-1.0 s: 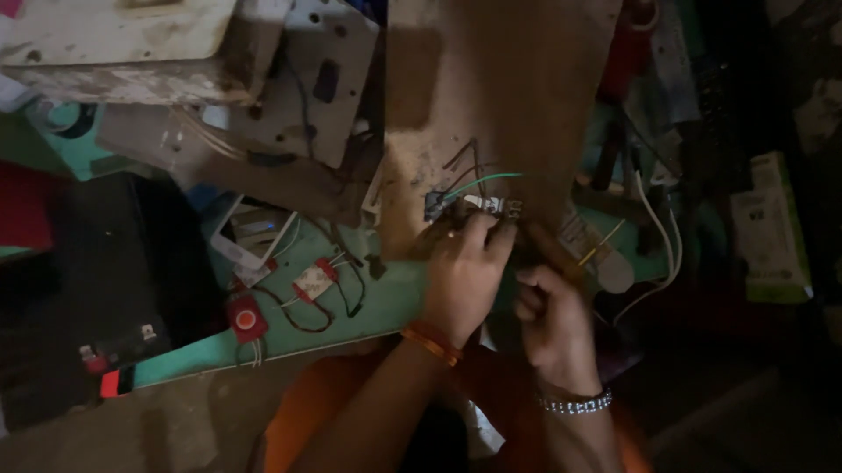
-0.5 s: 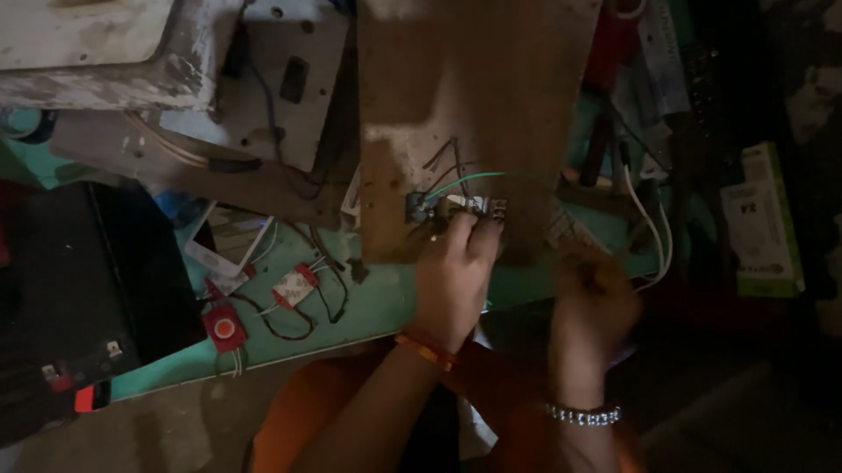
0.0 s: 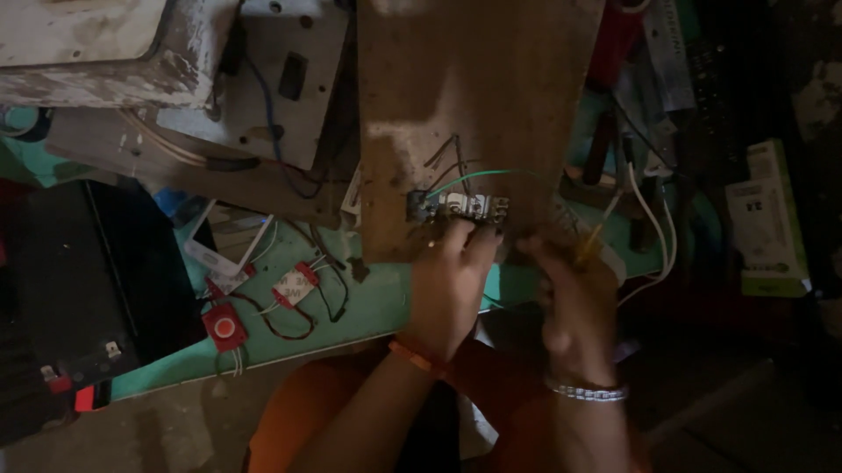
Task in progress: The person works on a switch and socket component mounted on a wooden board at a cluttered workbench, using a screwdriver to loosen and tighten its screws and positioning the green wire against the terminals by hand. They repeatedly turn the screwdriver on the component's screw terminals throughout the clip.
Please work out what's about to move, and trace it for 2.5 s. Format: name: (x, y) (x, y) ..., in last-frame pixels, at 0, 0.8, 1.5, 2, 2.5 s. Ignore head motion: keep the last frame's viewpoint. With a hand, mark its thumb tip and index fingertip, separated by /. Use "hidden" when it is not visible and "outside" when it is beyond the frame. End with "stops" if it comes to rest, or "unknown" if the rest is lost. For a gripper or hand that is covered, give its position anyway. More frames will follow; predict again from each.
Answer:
left hand: (491, 248)/(494, 234) (501, 247)/(504, 230) (495, 250)/(506, 232) (494, 253)/(511, 235) (495, 254)/(514, 236)

